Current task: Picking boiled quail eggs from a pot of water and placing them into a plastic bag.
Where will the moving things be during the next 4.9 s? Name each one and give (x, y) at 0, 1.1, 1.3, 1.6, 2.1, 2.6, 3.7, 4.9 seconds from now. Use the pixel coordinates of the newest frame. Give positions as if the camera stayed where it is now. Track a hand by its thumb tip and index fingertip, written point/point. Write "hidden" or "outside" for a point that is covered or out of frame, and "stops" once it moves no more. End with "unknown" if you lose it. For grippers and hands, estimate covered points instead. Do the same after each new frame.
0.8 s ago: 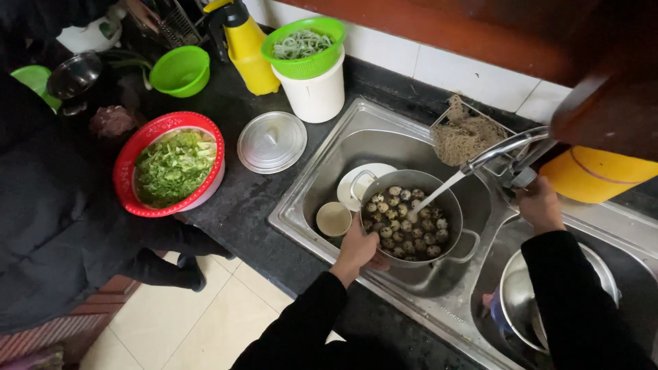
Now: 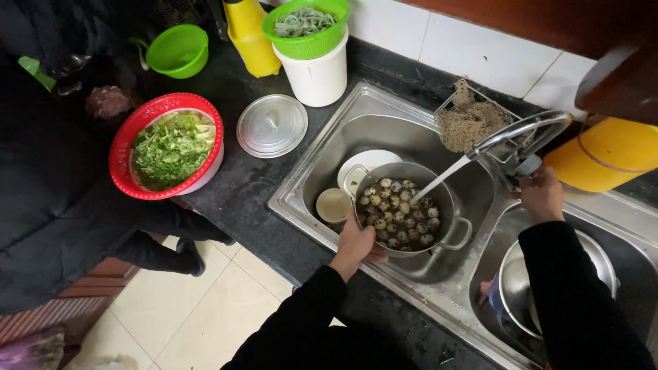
two-handled metal pot of quail eggs: (404, 211) (411, 208) (413, 205) (413, 207) (360, 213) (205, 291) outside outside
left hand: (371, 227)/(357, 201) (378, 224)/(364, 198) (379, 224)/(365, 196) (379, 228)/(362, 199) (320, 248)/(311, 216) (176, 352)/(162, 324) outside outside
right hand: (524, 182)/(528, 172) (520, 174)/(525, 174) (527, 176)/(519, 173) (529, 177)/(530, 170) (513, 182)/(523, 182) (282, 254)/(279, 276) outside outside

